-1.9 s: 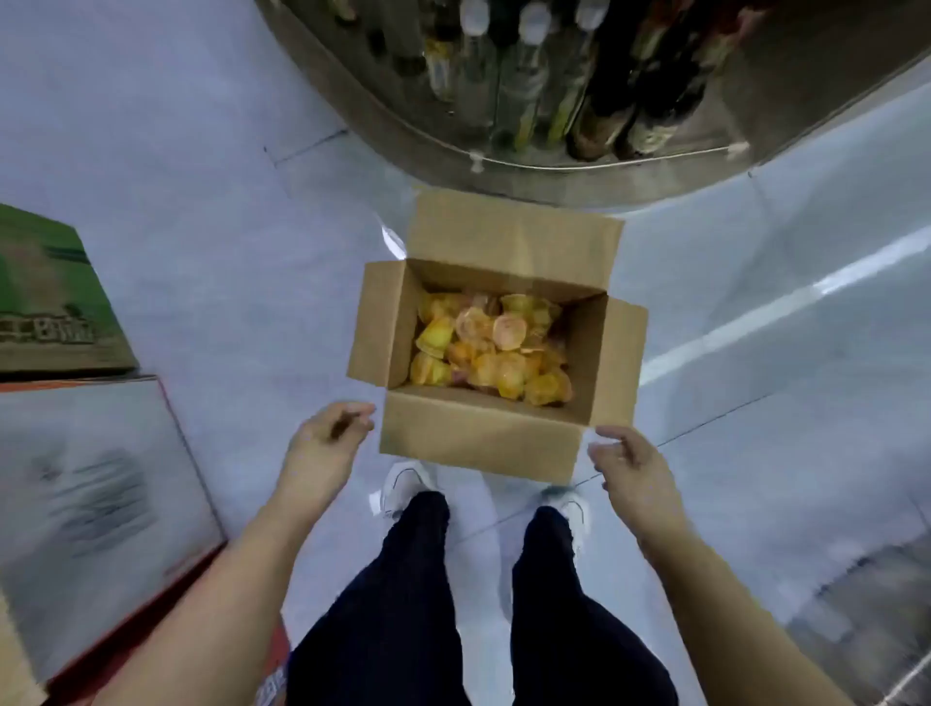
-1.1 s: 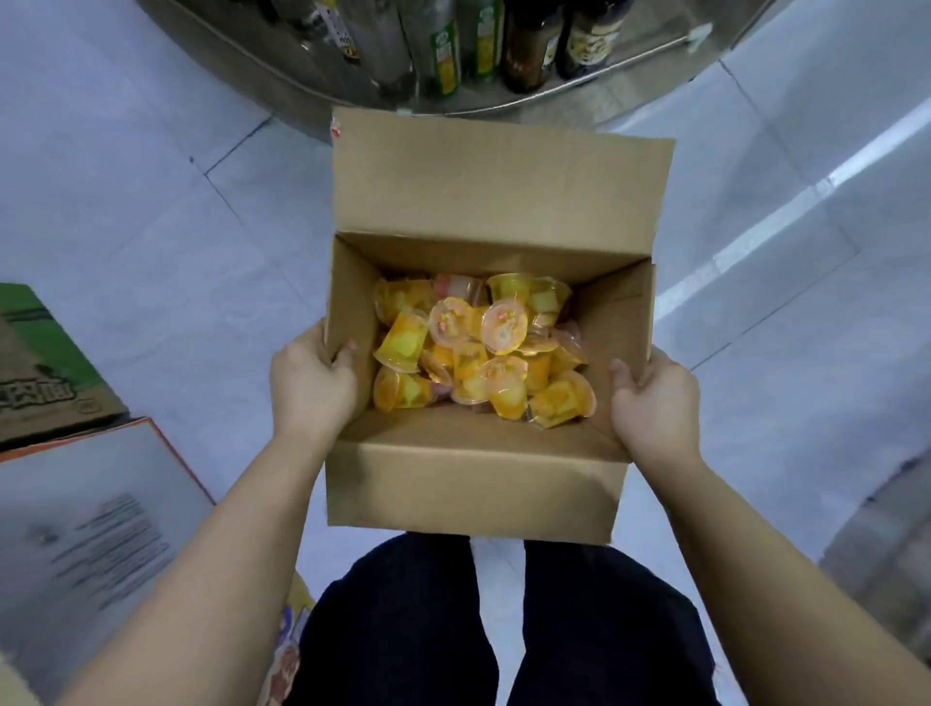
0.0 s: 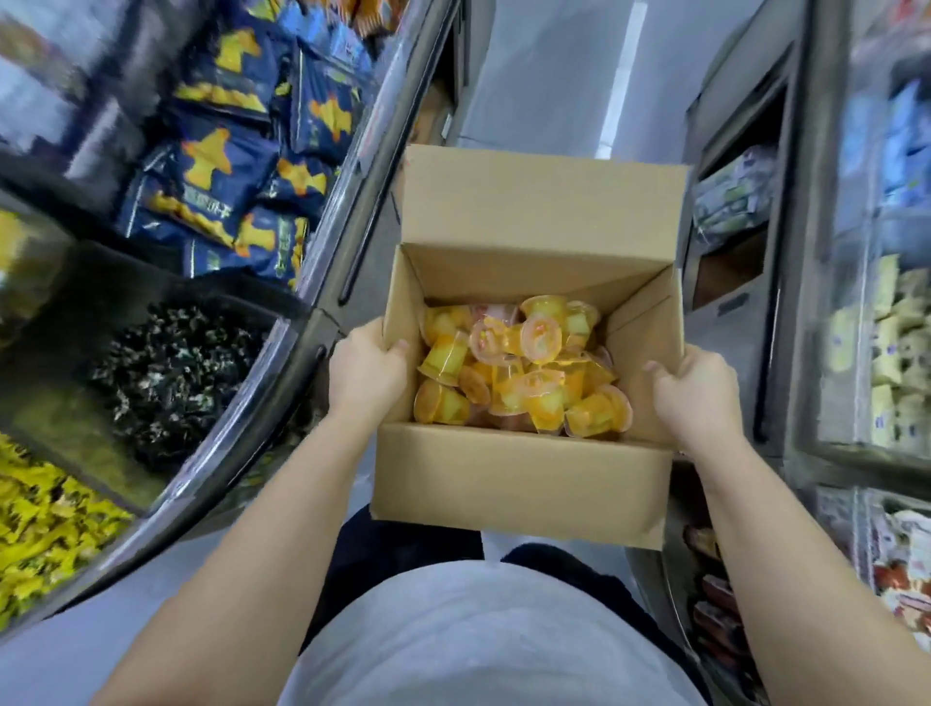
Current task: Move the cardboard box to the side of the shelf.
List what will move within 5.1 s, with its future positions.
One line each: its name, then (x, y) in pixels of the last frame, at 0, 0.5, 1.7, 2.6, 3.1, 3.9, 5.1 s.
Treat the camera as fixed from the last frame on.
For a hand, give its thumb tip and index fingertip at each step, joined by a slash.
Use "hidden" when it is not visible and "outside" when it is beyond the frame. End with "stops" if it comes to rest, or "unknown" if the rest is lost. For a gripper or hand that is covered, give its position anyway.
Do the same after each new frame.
open cardboard box: (531, 357) (574, 115) outside outside outside outside outside
left hand: (399, 337)/(403, 334) (483, 46)/(484, 53) outside outside outside outside outside
right hand: (654, 356)/(653, 362) (683, 86)/(680, 99) outside outside outside outside outside

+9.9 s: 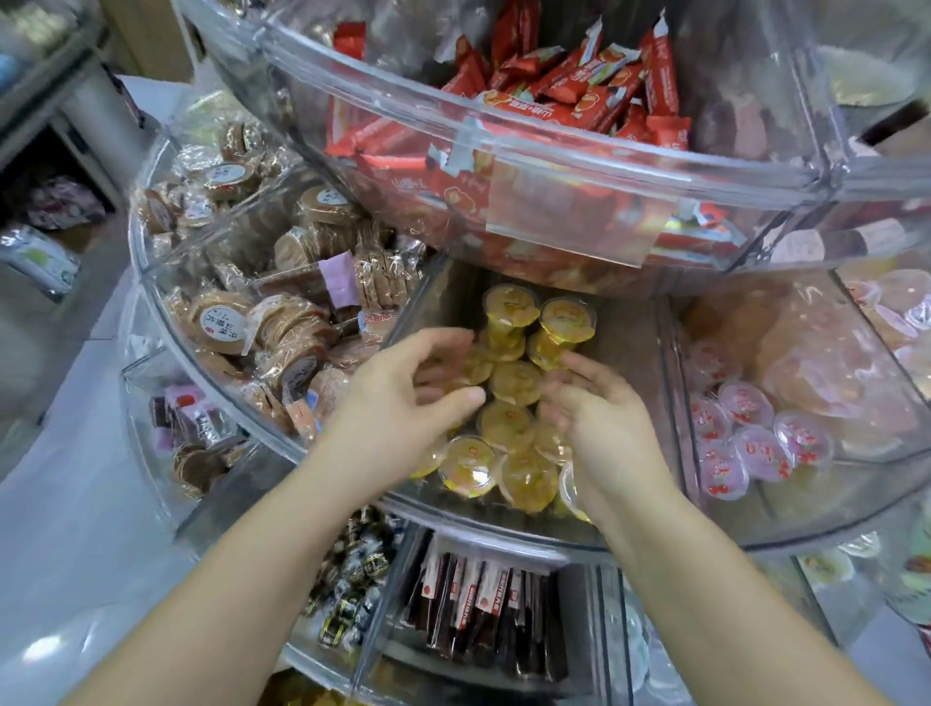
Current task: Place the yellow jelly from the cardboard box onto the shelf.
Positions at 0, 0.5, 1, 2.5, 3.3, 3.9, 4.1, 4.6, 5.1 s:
yellow jelly cup: hidden hidden hidden outside (488, 395) (476, 348) (475, 339) stops
yellow jelly cup: hidden hidden hidden outside (580, 435) (536, 357) stops
left hand: (485, 395)/(485, 335) outside outside outside (514, 439)/(498, 378) (481, 363)/(462, 345) (470, 361)/(459, 340) (474, 341)/(483, 337) (456, 333)/(472, 334)
right hand: (543, 384)/(551, 348) outside outside/(350, 684) outside (550, 461)/(566, 383) (508, 378)/(549, 356) (500, 371)/(524, 353) stops

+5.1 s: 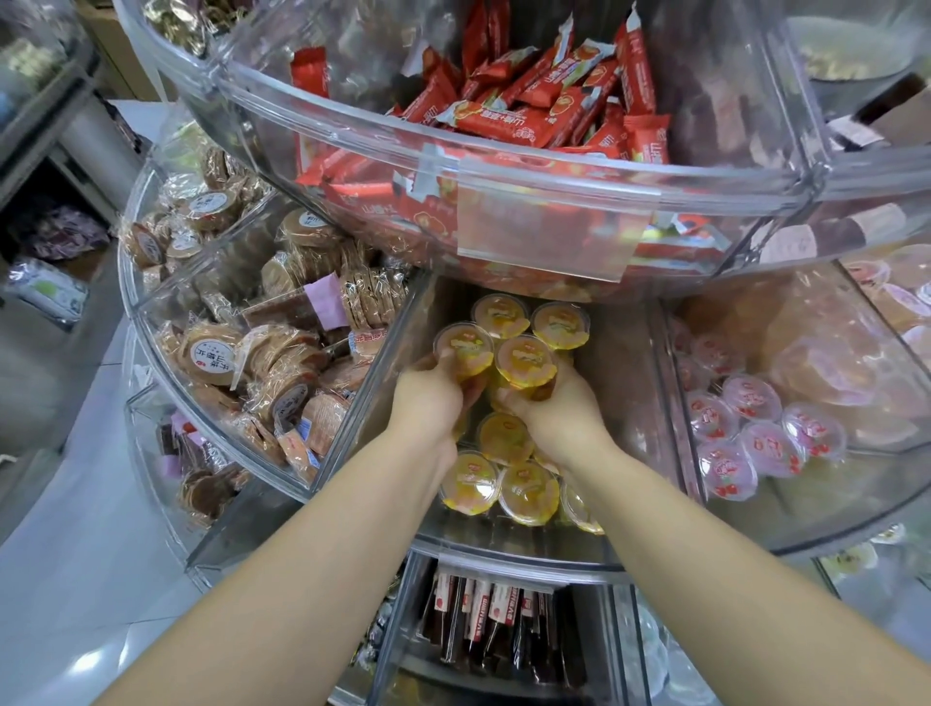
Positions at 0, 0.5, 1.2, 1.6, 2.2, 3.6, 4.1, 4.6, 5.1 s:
yellow jelly cup: hidden hidden hidden hidden outside (572, 373) (577, 373) stops
yellow jelly cup: hidden hidden hidden (367, 670) outside (660, 417) (660, 412) (582, 412) (456, 403)
left hand: (448, 347)/(464, 346) (356, 485)/(352, 445) outside outside/(377, 704) outside (591, 409)/(579, 342) (573, 396)/(594, 346) (496, 368)/(524, 344) (436, 428)/(443, 374)
right hand: (492, 385)/(518, 360) (425, 464)/(435, 436) outside (357, 691)/(378, 679) outside (607, 442)/(642, 383) (603, 440)/(641, 369) (535, 445)/(561, 373) (431, 422)/(440, 399)

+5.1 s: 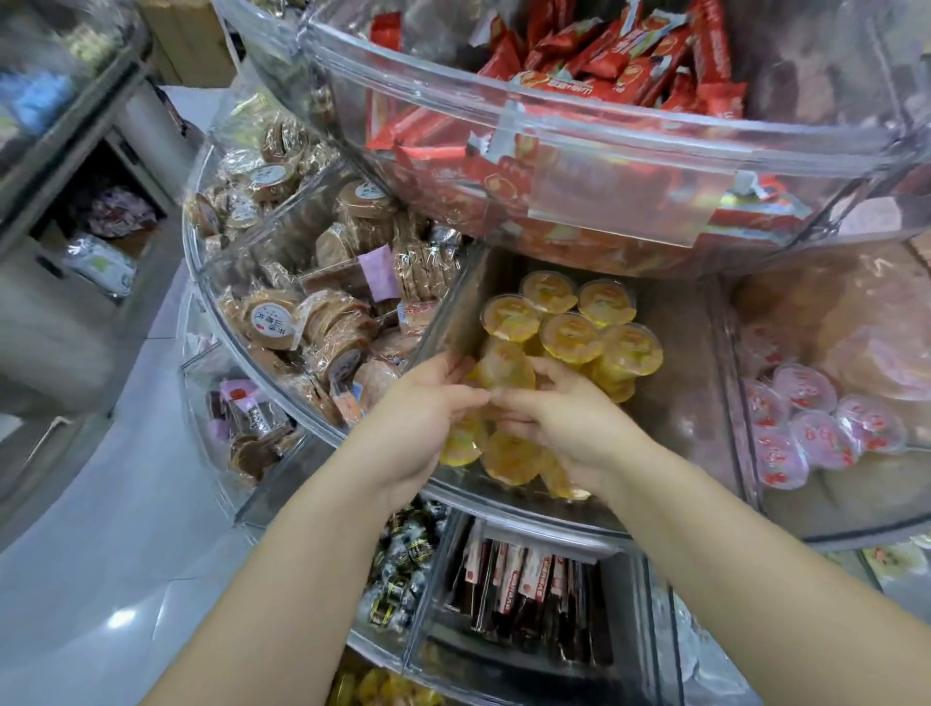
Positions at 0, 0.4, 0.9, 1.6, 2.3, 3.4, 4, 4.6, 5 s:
yellow jelly cup: (505, 373) (490, 360) (486, 360) (481, 356) (481, 356) (481, 356) (481, 356) (481, 356) hidden
yellow jelly cup: hidden hidden hidden hidden hidden outside (237, 655) (546, 408) (549, 376)
yellow jelly cup: hidden hidden hidden hidden hidden (344, 705) (343, 699) (641, 426) (613, 403)
left hand: (485, 396)/(492, 345) (482, 415)/(498, 357) (487, 398)/(510, 371) (325, 464)/(325, 431) outside outside (282, 697)/(239, 590) (629, 466)/(580, 346) (586, 428)/(564, 349)
right hand: (479, 390)/(487, 371) (499, 365)/(500, 366) (495, 372)/(481, 376) (460, 422)/(454, 421) outside outside/(330, 685) outside/(317, 618) (605, 454)/(599, 380) (620, 437)/(593, 357)

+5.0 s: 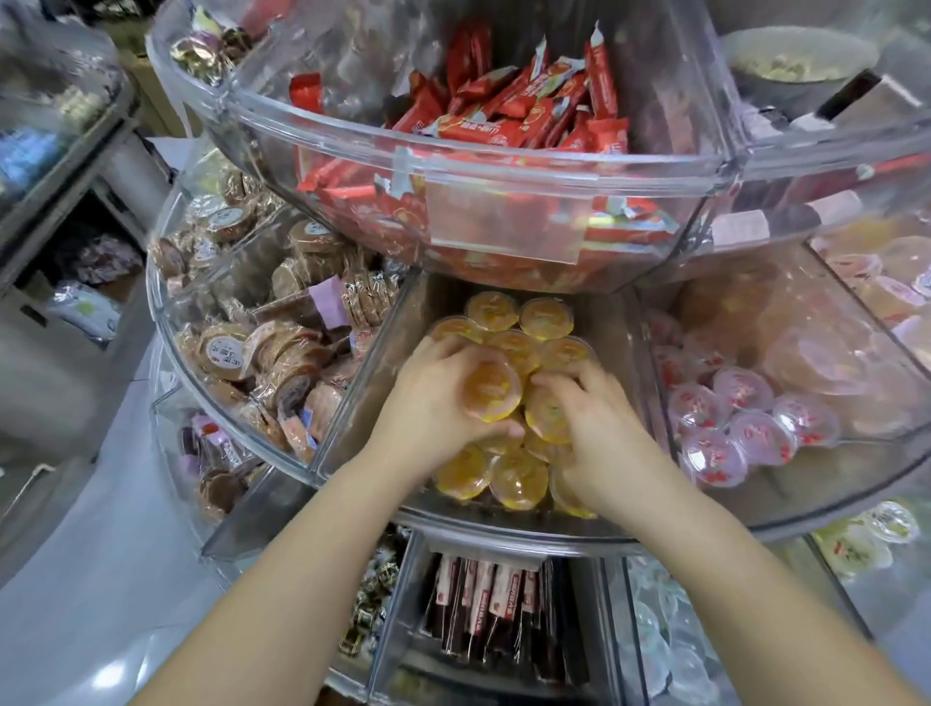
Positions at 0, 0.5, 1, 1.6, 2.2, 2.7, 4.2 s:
yellow jelly cup: (489, 390) (500, 402) (504, 401) (501, 400) (496, 393) stops
yellow jelly cup: (550, 412) (561, 415) (564, 411) (563, 411) (563, 411) (576, 401) (576, 401)
left hand: (523, 438)/(502, 363) (502, 452)/(512, 368) (486, 437)/(499, 402) (411, 426)/(436, 405) (433, 414)/(445, 383) (124, 698)/(118, 680) outside
right hand: (560, 445)/(530, 369) (573, 480)/(561, 426) (585, 473)/(568, 435) (527, 441)/(518, 412) (513, 438)/(523, 387) (197, 701)/(179, 687) outside

